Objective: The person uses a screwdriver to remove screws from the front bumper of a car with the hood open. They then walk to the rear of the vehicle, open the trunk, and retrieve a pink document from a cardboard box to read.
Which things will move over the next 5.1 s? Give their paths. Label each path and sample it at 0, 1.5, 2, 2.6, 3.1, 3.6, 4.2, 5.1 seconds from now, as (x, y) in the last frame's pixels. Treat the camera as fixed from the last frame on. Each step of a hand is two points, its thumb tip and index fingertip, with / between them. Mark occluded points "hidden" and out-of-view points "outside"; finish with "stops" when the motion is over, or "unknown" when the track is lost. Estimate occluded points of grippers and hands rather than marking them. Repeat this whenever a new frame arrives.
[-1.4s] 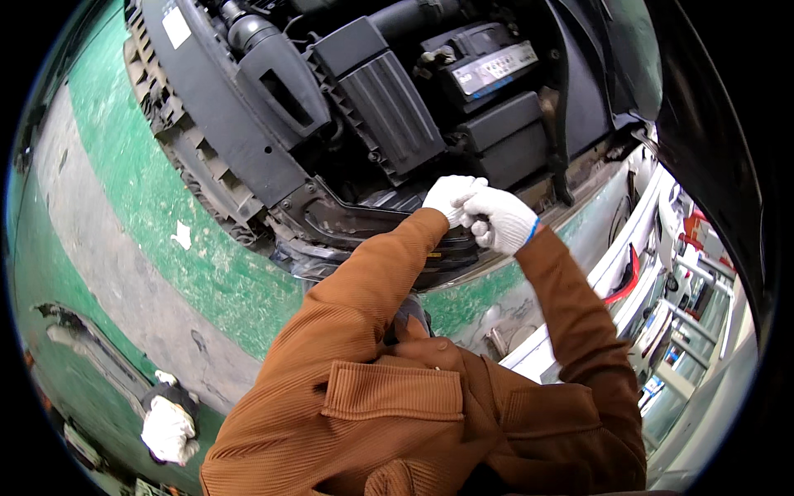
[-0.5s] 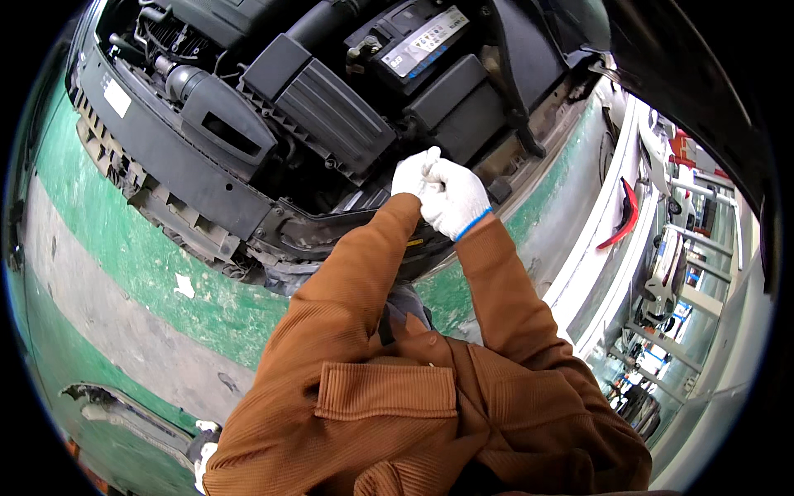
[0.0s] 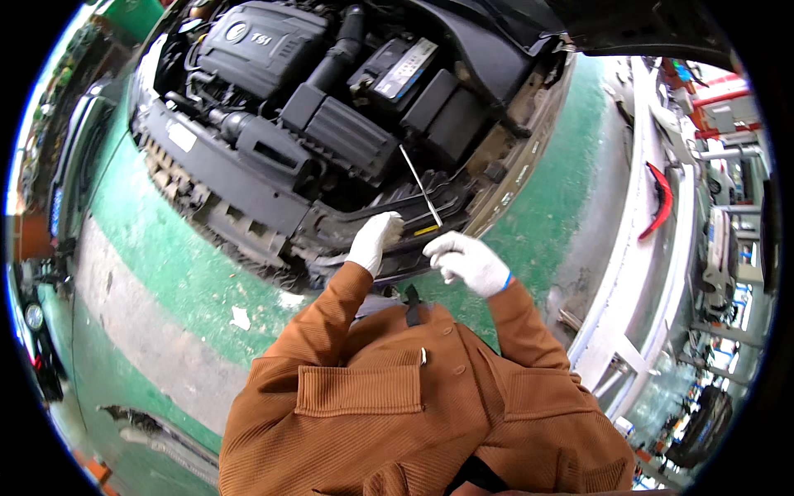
long metal screwdriver: (423, 192) (330, 218) (323, 295) hidden hidden (228, 206) (211, 187) hidden
left hand: (390, 216)/(401, 214) (266, 385)/(271, 387) (244, 368)/(252, 369) (244, 379)/(252, 381) (188, 364)/(194, 366) (166, 339)/(169, 343) (133, 317)/(137, 318) (101, 192)/(103, 189)
right hand: (441, 259)/(428, 253) (364, 226)/(369, 211) (339, 299)/(339, 294) (331, 291)/(337, 290) (244, 262)/(246, 268) (212, 217)/(212, 222) (196, 201)/(195, 204) (161, 282)/(159, 284)

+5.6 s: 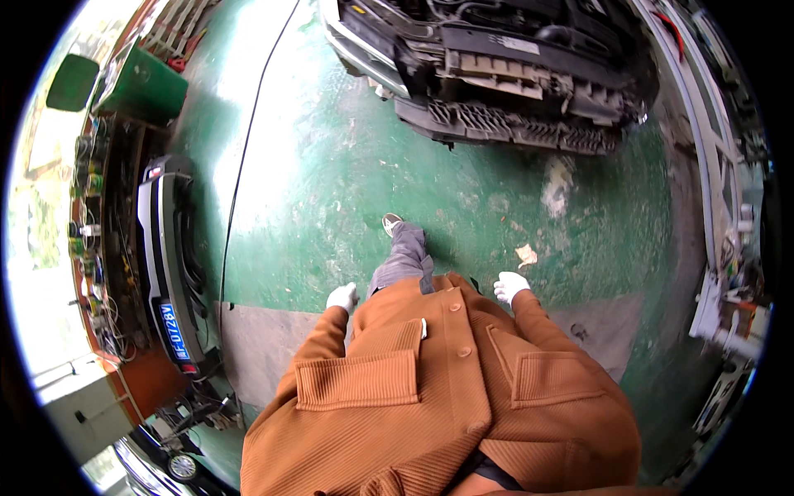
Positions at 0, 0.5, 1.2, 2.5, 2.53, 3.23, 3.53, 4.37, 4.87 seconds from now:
left hand: (355, 290)/(350, 293) (347, 289)/(343, 289) (380, 242)/(375, 247) (371, 221)/(372, 219) (374, 218)/(375, 216) (365, 263)/(364, 261) (371, 265)/(368, 272) (373, 256)/(372, 248) (441, 181)/(434, 187)
right hand: (499, 275)/(503, 276) (497, 351)/(492, 352) (471, 354)/(468, 355) (509, 299)/(506, 300) (510, 298)/(507, 299) (494, 328)/(490, 327) (478, 347)/(478, 347) (489, 335)/(487, 336) (484, 334)/(480, 335)

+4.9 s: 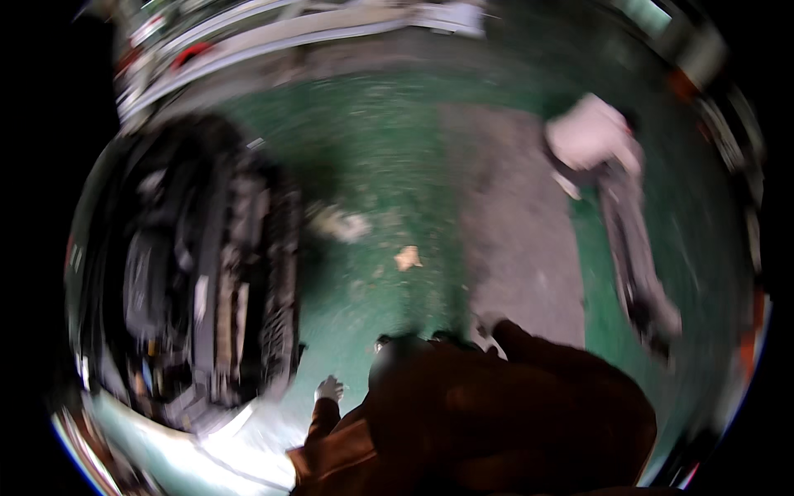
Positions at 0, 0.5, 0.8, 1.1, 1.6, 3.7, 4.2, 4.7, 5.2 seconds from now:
left hand: (336, 370)/(341, 375) (354, 346)/(352, 352) (343, 342)/(344, 349) (351, 356)/(354, 362) (379, 400)/(386, 402) (333, 235)/(333, 239) (264, 123)/(268, 129) (276, 142)/(284, 153) (220, 125)/(224, 126)
right hand: (482, 325)/(483, 328) (508, 351)/(509, 351) (487, 318)/(487, 315) (484, 293)/(486, 298) (476, 273)/(477, 275) (427, 153)/(427, 154) (394, 122)/(399, 128) (303, 49)/(303, 48) (277, 56)/(278, 55)

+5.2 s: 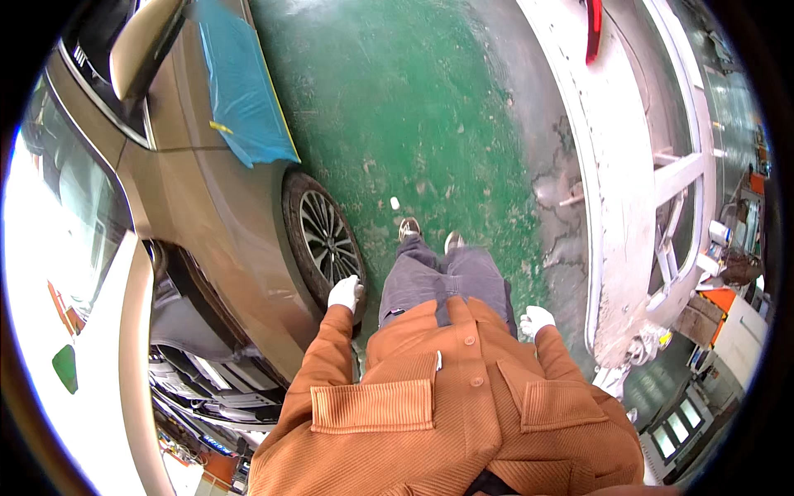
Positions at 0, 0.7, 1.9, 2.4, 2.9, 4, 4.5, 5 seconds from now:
left hand: (357, 279)/(360, 283) (299, 101)/(309, 110) outside outside outside unknown
right hand: (529, 306)/(528, 308) outside outside outside unknown

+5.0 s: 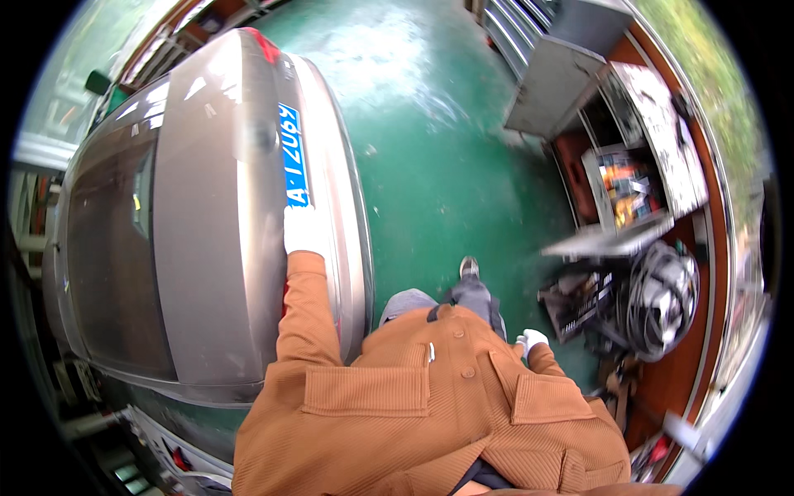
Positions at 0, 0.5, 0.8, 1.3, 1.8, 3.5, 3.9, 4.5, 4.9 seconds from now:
bronze car trunk lid: (223, 205) (223, 205) (223, 205) (240, 207) (219, 204) hidden (163, 173) stops
cardboard box with red tape: hidden hidden hidden hidden hidden (259, 206) (259, 206) (263, 248) (280, 245)
left hand: (317, 219)/(316, 218) (314, 152)/(308, 140) (309, 139)/(302, 133) (297, 175)/(295, 181) (277, 185)/(276, 181) unknown
right hand: (523, 330)/(520, 332) (542, 178)/(547, 179) (519, 156)/(522, 159) (462, 69)/(464, 71) (395, 44)/(398, 47) (401, 13)/(392, 19) (388, 89)/(389, 88) (361, 105)/(363, 109) (281, 150)/(276, 158)

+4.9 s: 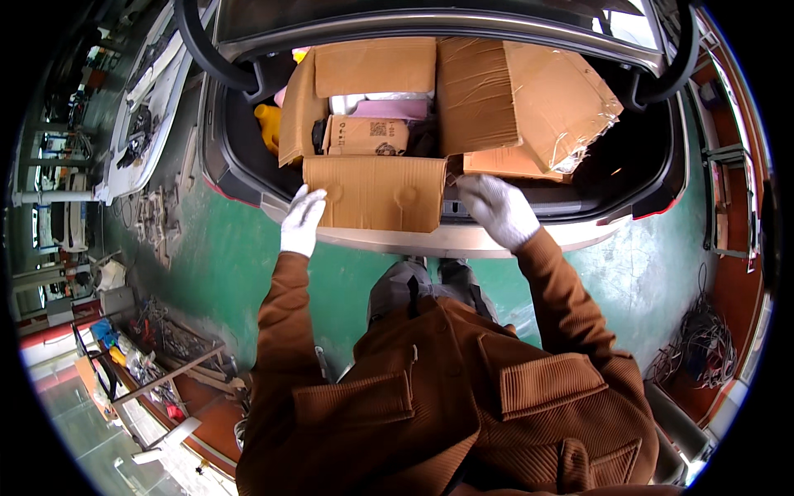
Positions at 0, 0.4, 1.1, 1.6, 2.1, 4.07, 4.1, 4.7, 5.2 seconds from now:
cardboard box with red tape: (375, 134) (375, 133) (366, 127) (372, 124) (368, 120) (350, 107) stops
pink paper document: (391, 109) (391, 109) (391, 109) (391, 109) (384, 105) (335, 152) (330, 153) (292, 148) (336, 199)
left hand: (318, 205)/(321, 197) (329, 147)/(322, 138) (338, 151)/(335, 156) (336, 154)/(333, 158) (341, 153)/(336, 152) (311, 143)/(324, 139) (304, 145)/(320, 140) (281, 141)/(302, 135) (224, 184)/(235, 124)
right hand: (470, 200)/(465, 184) (427, 181)/(431, 157) (419, 59)/(424, 59) (407, 65)/(411, 59) (413, 108)/(408, 94) (374, 194)/(375, 175) (373, 197)/(375, 175) (330, 167)/(354, 137) (393, 128)/(384, 109)

